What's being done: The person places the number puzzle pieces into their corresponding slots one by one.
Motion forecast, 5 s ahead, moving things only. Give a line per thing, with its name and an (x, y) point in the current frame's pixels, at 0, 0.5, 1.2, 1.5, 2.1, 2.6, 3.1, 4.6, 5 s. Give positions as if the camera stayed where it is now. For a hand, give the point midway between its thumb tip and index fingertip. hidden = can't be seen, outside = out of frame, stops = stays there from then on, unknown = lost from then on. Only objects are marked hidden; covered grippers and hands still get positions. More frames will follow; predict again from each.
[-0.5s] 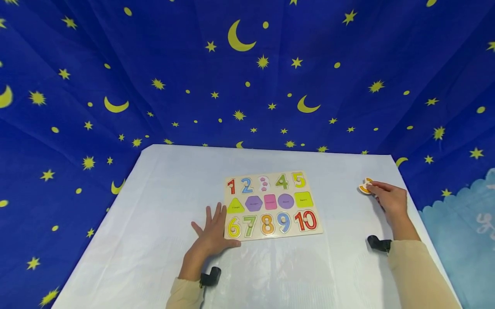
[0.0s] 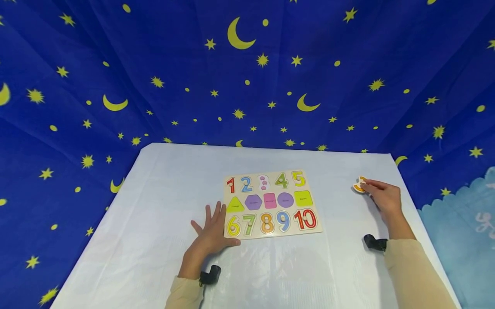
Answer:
orange number 3 puzzle piece: (360, 185) (357, 182) (351, 182) (347, 183) (341, 182) (337, 182) (332, 183) (321, 181) (315, 181)
right hand: (363, 182) (359, 178) (353, 179) (349, 180) (342, 180) (338, 180) (334, 180) (322, 179) (316, 179)

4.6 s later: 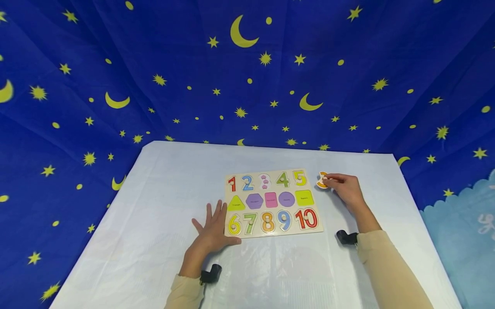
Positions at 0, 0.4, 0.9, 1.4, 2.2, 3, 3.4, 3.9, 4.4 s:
orange number 3 puzzle piece: (323, 180) (316, 181) (309, 182) (302, 181) (290, 182) (278, 181) (269, 182) (265, 182) hidden
right hand: (323, 178) (318, 178) (310, 179) (303, 179) (290, 179) (277, 178) (269, 179) (265, 180) unknown

